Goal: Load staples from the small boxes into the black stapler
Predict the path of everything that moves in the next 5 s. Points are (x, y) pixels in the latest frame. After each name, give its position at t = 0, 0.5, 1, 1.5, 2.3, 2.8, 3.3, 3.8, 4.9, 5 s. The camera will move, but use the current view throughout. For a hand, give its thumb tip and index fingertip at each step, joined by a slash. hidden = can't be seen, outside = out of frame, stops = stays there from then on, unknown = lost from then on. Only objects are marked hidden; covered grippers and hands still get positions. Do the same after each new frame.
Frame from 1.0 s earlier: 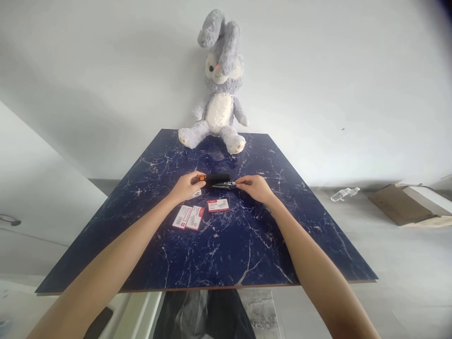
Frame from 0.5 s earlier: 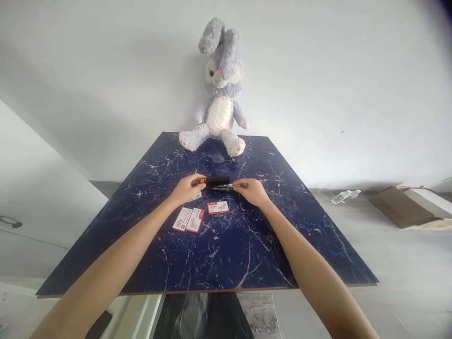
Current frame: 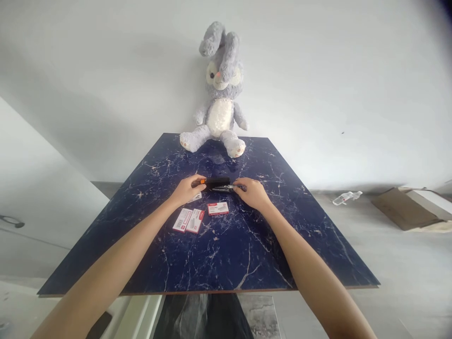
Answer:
red and white staple box: (218, 208) (218, 208) (218, 208) (218, 208) (218, 208) (218, 208) (218, 208) (206, 206) (209, 196) (209, 196)
left hand: (205, 186)/(207, 181) (207, 186)/(205, 181) (212, 192)/(211, 187) (215, 203)/(219, 198) (216, 208)/(219, 196) (213, 225)/(216, 196) (206, 202)/(209, 195) (206, 198)/(211, 192) (206, 204)/(211, 188) (206, 204)/(211, 189)
right hand: (238, 186)/(234, 184) (222, 201)/(231, 174) (222, 194)/(232, 170) (217, 203)/(222, 175) (218, 202)/(223, 175) (217, 200)/(223, 175) (228, 187)/(233, 185) (213, 214)/(224, 216) (218, 200)/(224, 177) (218, 200)/(224, 177)

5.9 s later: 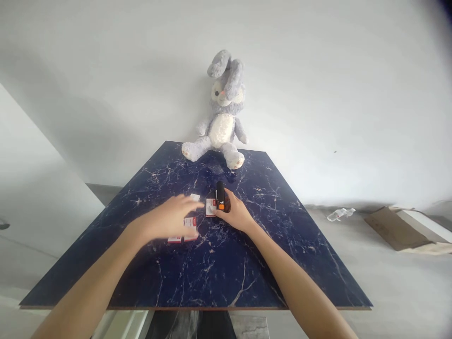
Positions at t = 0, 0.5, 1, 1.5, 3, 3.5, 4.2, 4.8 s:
red and white staple box: (190, 226) (211, 201) (212, 205) (212, 205) hidden (211, 204) stops
red and white staple box: (174, 238) (174, 238) (177, 234) (206, 203) (216, 204) (208, 201) (219, 192) (218, 196)
left hand: (198, 232)/(205, 206) (214, 214)/(223, 187) (180, 242)/(187, 216) (206, 215)/(210, 191) (220, 217)/(213, 203) (208, 216)/(213, 184) (217, 203)/(226, 176) (216, 210)/(224, 183)

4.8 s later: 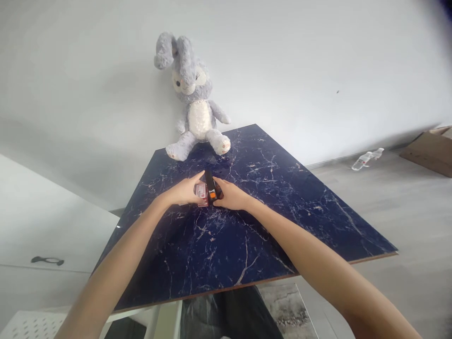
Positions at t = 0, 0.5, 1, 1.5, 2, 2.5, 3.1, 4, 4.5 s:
left hand: (205, 203)/(209, 174) (207, 208)/(207, 172) (199, 205)/(193, 171) (194, 181)/(195, 177) (199, 181)/(204, 177) (200, 183)/(201, 173) (195, 178)/(199, 177) (206, 212)/(207, 173) (207, 208)/(204, 171)

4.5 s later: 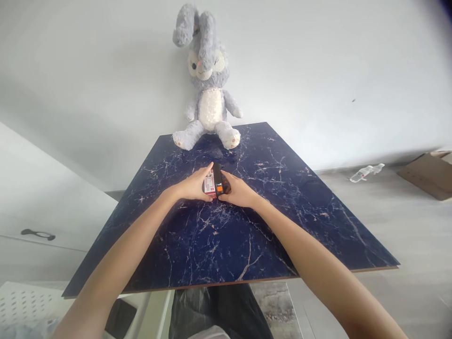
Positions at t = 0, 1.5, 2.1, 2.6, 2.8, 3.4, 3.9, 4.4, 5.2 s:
black stapler with orange tip: (218, 180) (300, 165) (300, 165) (300, 165) (300, 165) (300, 165) (256, 161) (174, 173) (177, 179)
red and white staple box: (212, 197) (290, 178) (290, 178) (290, 178) (290, 178) (290, 178) (251, 180) (157, 193) (148, 194)
red and white staple box: (211, 193) (291, 173) (291, 173) (291, 173) (291, 173) (291, 173) (251, 175) (162, 187) (164, 186)
red and white staple box: (209, 186) (290, 168) (290, 168) (290, 168) (290, 168) (290, 168) (250, 170) (161, 183) (158, 181)
small white staple box: (210, 174) hidden (278, 162) (278, 162) (278, 162) (278, 162) (241, 165) (163, 174) (160, 174)
left hand: (212, 200)/(212, 161) (179, 172)/(176, 185) (204, 183)/(197, 194) (203, 183)/(197, 194) (203, 184)/(196, 194) (157, 184)/(160, 183) (165, 187)/(168, 189) (153, 180)/(160, 176) (164, 183)/(161, 174)
right hand: (220, 197)/(218, 169) (261, 162)/(259, 169) (215, 180)/(221, 184) (215, 182)/(220, 185) (215, 182)/(220, 186) (313, 160)/(327, 155) (254, 165)/(256, 170) (169, 176)/(173, 181) (183, 162)/(180, 164)

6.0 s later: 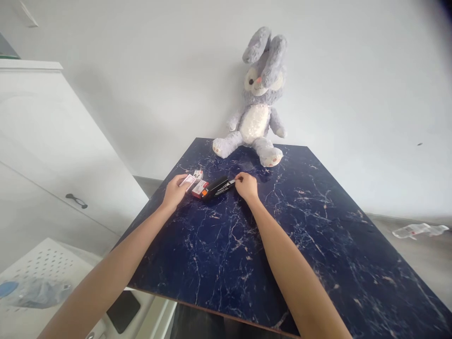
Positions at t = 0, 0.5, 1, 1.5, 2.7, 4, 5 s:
red and white staple box: (200, 187) (200, 187) (200, 187) (196, 191) (185, 164) (220, 194) (218, 192)
red and white staple box: (188, 181) (188, 179) hidden hidden hidden (180, 185) (180, 185)
left hand: (190, 181)/(189, 176) (190, 182)/(188, 174) (188, 180)/(189, 177) (199, 186)/(198, 177) (188, 172)/(188, 166) (216, 195)/(220, 187) (213, 192)/(213, 187)
right hand: (241, 181)/(237, 180) (237, 186)/(231, 186) (241, 181)/(240, 179) (248, 176)/(248, 177) (250, 183)/(249, 181) (235, 189)/(233, 185) (234, 189)/(230, 186)

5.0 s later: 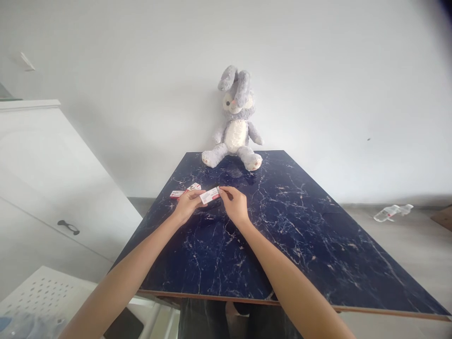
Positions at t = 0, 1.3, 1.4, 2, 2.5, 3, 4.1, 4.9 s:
black stapler with orange tip: hidden (212, 195) (211, 194) (209, 192) (217, 196) (216, 197) (232, 202) (236, 212)
red and white staple box: hidden hidden hidden hidden hidden (198, 197) (217, 212) (224, 215)
red and white staple box: (210, 196) (193, 199) (195, 202) (207, 217) (221, 234) stops
red and white staple box: (177, 194) (177, 194) (177, 194) (177, 194) (182, 194) (197, 192) (213, 210) (216, 214)
small white staple box: (194, 187) (194, 187) (194, 187) (194, 187) (194, 187) (203, 186) (220, 204) (224, 203)
left hand: (205, 196)/(205, 193) (189, 193)/(191, 195) (192, 193)/(194, 192) (207, 204)/(204, 190) (189, 192)/(183, 183) (202, 192)/(201, 181) (218, 208)/(223, 204) (223, 217)/(228, 210)
right hand: (221, 190)/(218, 188) (227, 196)/(232, 183) (224, 197)/(228, 183) (220, 204)/(218, 182) (213, 202)/(217, 185) (209, 204)/(213, 185) (234, 214)/(232, 194) (246, 212)/(239, 192)

